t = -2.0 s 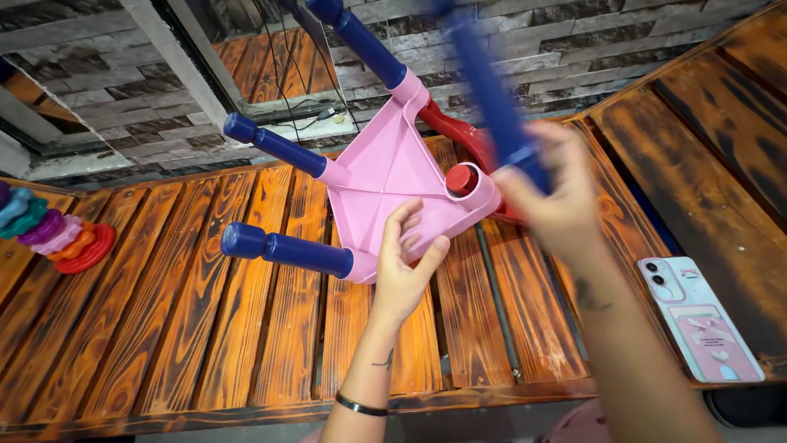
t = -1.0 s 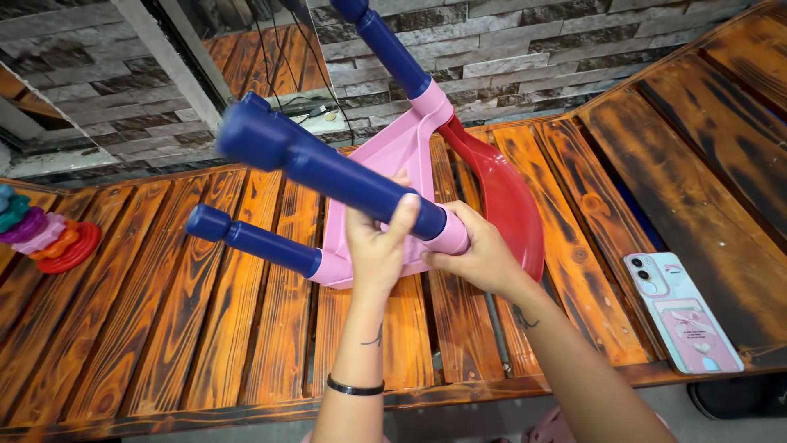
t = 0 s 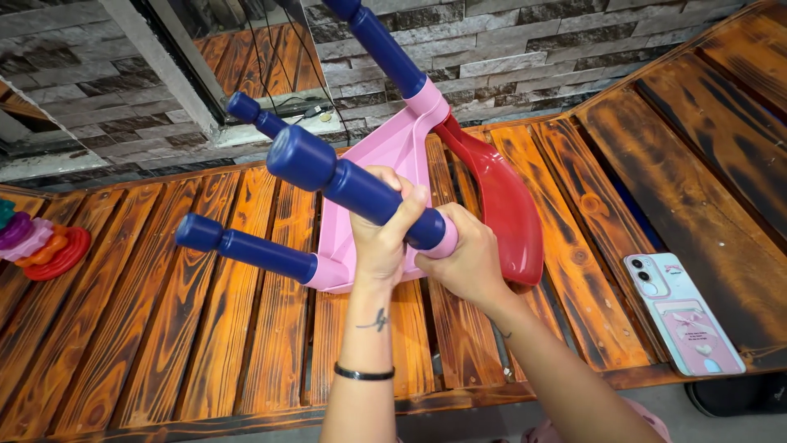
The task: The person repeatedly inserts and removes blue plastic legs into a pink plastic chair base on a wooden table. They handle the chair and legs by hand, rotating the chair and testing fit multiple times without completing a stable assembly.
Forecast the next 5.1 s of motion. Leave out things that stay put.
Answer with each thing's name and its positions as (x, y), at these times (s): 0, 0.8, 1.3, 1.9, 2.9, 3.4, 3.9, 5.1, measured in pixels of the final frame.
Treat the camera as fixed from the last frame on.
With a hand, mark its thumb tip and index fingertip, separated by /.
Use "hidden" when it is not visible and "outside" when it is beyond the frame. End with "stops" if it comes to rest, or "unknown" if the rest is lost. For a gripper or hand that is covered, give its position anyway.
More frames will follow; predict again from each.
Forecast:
pink chair base with red backrest: (391, 194) (386, 195) (381, 198) (392, 192) (385, 208) (386, 215) (369, 228) (364, 210)
blue plastic chair leg: (357, 188) (355, 192) (357, 197) (447, 132) (474, 68) (489, 52) (387, 49) (309, 57)
blue plastic chair leg: (381, 46) (380, 46) (377, 45) (354, 34) (247, 100) (239, 102) (242, 190) (419, 175)
blue plastic chair leg: (261, 118) (259, 116) (258, 118) (265, 148) (289, 288) (314, 283) (473, 311) (545, 154)
blue plastic chair leg: (247, 249) (242, 248) (238, 250) (317, 260) (487, 265) (515, 259) (509, 166) (426, 96)
left hand: (423, 196)/(394, 188) (403, 176)/(375, 182) (414, 179)/(394, 191) (290, 218)/(238, 203) (404, 282)/(399, 271) (340, 248)/(323, 224) (469, 271)/(469, 276) (408, 270)/(375, 200)
right hand: (421, 253)/(431, 222) (416, 261)/(427, 230) (412, 255)/(425, 225) (474, 207)/(511, 167) (536, 207)/(498, 172) (553, 212)/(542, 215) (502, 193)/(502, 171) (435, 204)/(498, 135)

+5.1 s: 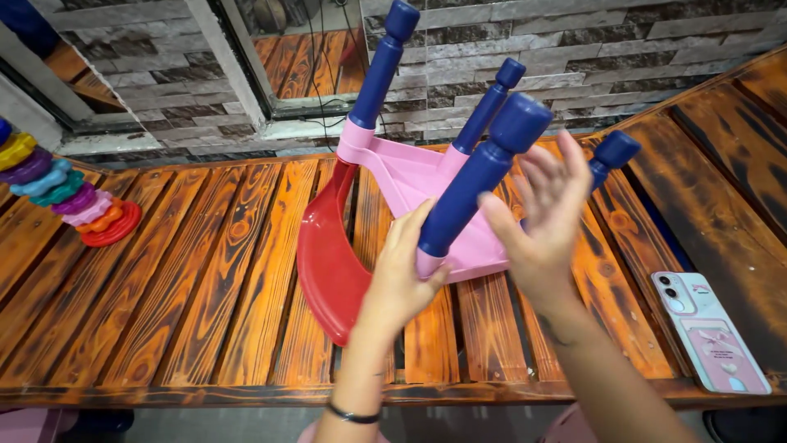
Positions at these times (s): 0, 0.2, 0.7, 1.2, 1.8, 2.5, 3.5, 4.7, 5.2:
pink chair base with red backrest: (418, 207) (414, 205) (412, 202) (424, 198) (397, 193) (404, 204) (405, 216) (406, 221) (369, 218)
blue plastic chair leg: (382, 65) (384, 66) (384, 62) (395, 52) (368, 51) (385, 60) (416, 63) (401, 68) (369, 67)
blue plastic chair leg: (480, 176) (478, 173) (474, 159) (621, 125) (576, 243) stops
blue plastic chair leg: (593, 170) (581, 184) (586, 180) (538, 193) (498, 203) (521, 227) (542, 243) (577, 210) (652, 256)
blue plastic chair leg: (488, 107) (490, 104) (487, 97) (502, 104) (478, 107) (493, 125) (524, 150) (515, 142) (481, 153)
left hand: (455, 265)/(432, 197) (458, 243)/(425, 228) (446, 249)/(427, 218) (409, 227)/(385, 205) (436, 257)/(431, 235) (467, 287)/(447, 250) (476, 293)/(456, 275) (478, 304)/(462, 275) (424, 316)/(400, 272)
right hand: (494, 203)/(559, 145) (444, 138)/(480, 131) (482, 168)/(487, 152) (635, 72)/(645, 74) (548, 222)/(579, 191) (495, 211)/(508, 209) (551, 194)/(573, 189) (535, 220)/(543, 206) (613, 244)/(642, 221)

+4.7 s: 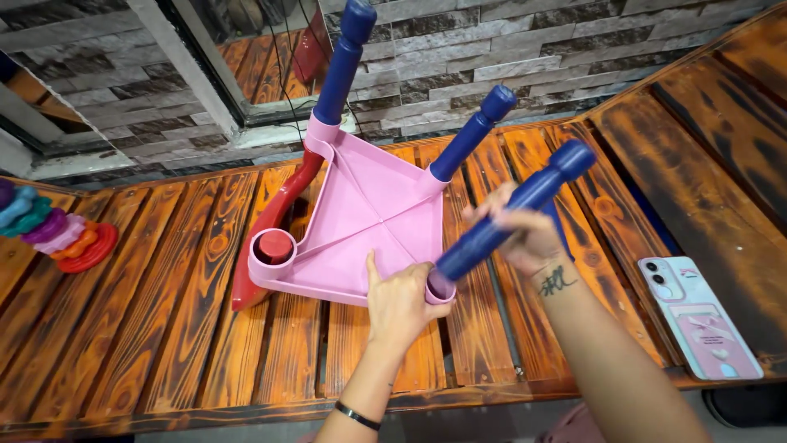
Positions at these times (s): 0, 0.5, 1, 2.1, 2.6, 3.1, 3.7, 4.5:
pink chair base with red backrest: (369, 223) (332, 223) (326, 225) (319, 262) (316, 253) (322, 254) (322, 245) (331, 236)
blue plastic chair leg: (344, 63) (312, 64) (306, 63) (371, 84) (360, 69) (376, 68) (381, 101) (398, 131)
blue plastic chair leg: (510, 214) (613, 242) (602, 244) stops
blue plastic chair leg: (472, 133) (443, 146) (438, 147) (464, 264) (451, 247) (454, 271) (582, 215) (576, 243)
left hand: (449, 302)/(431, 274) (397, 318)/(369, 275) (389, 280)/(393, 279) (462, 286)/(441, 257) (449, 274)/(419, 249) (457, 291)/(428, 254) (415, 303)/(404, 268) (395, 310)/(402, 298)
right hand: (496, 213)/(505, 198) (582, 227)/(609, 201) (530, 199)/(551, 170) (456, 296)/(474, 272) (432, 233)/(458, 223) (433, 294)/(445, 272) (563, 196)/(601, 167) (495, 206)/(508, 168)

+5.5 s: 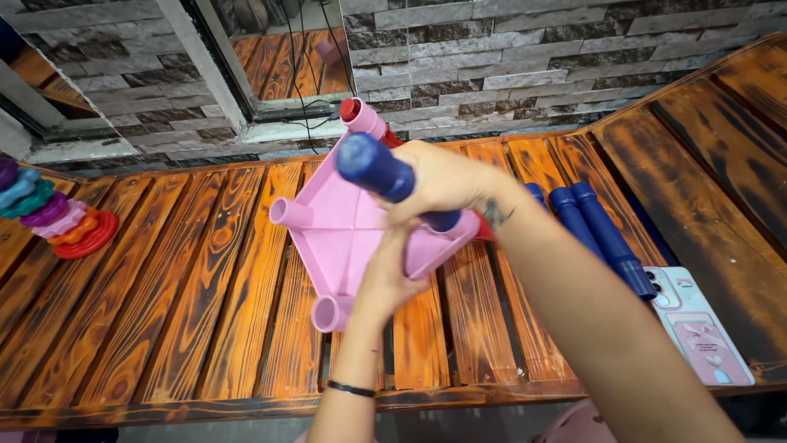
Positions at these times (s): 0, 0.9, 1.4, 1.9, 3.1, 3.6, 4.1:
pink chair base with red backrest: (363, 231) (347, 218) (350, 220) (348, 214) (341, 214) (346, 201) (355, 222)
blue plastic chair leg: (396, 181) (317, 200) (320, 196) (315, 208) (308, 194) (287, 195) (386, 88)
left hand: (429, 280)/(416, 216) (361, 175)/(365, 198) (370, 186)/(364, 194) (362, 204)/(359, 208) (361, 188)/(356, 196) (345, 205)/(337, 199) (448, 123)/(334, 102)
right hand: (387, 228)/(374, 199) (392, 270)/(399, 216) (388, 272)/(395, 221) (385, 278)/(392, 226) (377, 274)/(388, 222) (365, 273)/(380, 220) (426, 262)/(449, 199)

